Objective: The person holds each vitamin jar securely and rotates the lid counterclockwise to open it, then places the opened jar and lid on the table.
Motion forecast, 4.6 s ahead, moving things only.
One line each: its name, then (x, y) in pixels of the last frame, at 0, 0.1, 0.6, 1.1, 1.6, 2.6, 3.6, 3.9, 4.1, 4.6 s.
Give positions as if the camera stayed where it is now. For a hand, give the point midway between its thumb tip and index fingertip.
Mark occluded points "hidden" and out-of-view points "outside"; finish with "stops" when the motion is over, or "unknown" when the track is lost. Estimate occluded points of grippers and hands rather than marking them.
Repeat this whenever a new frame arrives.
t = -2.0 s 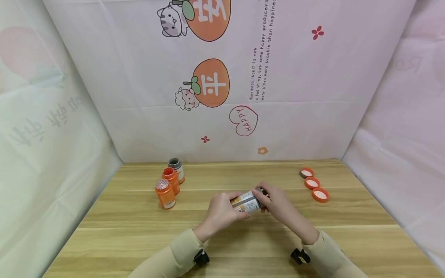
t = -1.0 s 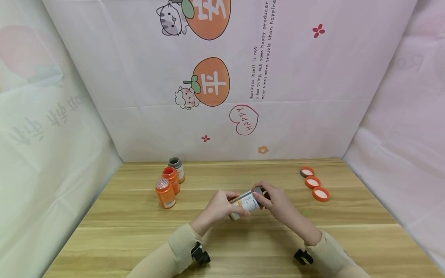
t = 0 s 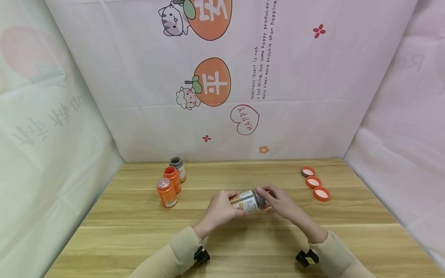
right hand: (261, 190) (261, 190) (260, 192) (261, 197) (264, 201) (261, 191) (260, 199) (262, 201) (262, 201) (260, 191)

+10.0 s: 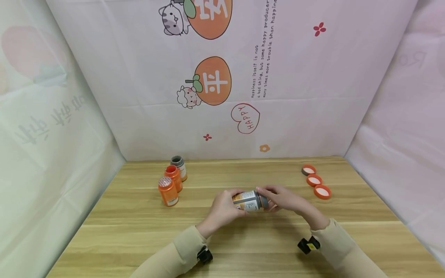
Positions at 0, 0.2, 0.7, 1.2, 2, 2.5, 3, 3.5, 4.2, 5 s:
gray vitamin jar with white and orange label: (246, 202) (246, 201) (244, 202) (243, 201) (241, 199) (235, 197) (230, 197) (224, 196) (211, 195) (198, 196)
gray and orange jar lid: (263, 199) (263, 199) (261, 198) (261, 196) (264, 194) (267, 194) (269, 197) (272, 198) (282, 200) (295, 202)
left hand: (252, 204) (252, 204) (251, 204) (251, 204) (248, 202) (243, 201) (237, 201) (231, 200) (219, 196) (206, 197)
right hand: (261, 192) (261, 192) (260, 193) (260, 196) (265, 194) (267, 194) (270, 197) (273, 198) (284, 199) (296, 200)

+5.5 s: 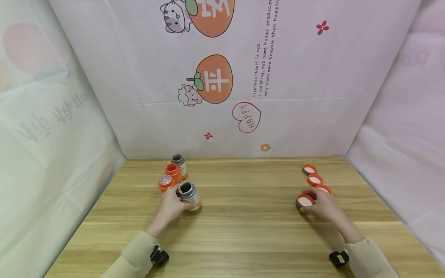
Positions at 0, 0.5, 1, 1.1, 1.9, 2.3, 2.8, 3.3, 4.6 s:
gray vitamin jar with white and orange label: (189, 197) (183, 198) (178, 201) (177, 202) (167, 204) (163, 204) stops
gray and orange jar lid: (305, 202) (312, 204) (319, 206) (319, 206) (326, 206) (328, 206) stops
left hand: (196, 196) (190, 199) (184, 201) (183, 202) (173, 206) (170, 205) (166, 204) (166, 204) (173, 220)
right hand: (306, 201) (313, 203) (321, 205) (322, 204) (329, 205) (332, 205) (335, 205) (336, 204) (337, 216)

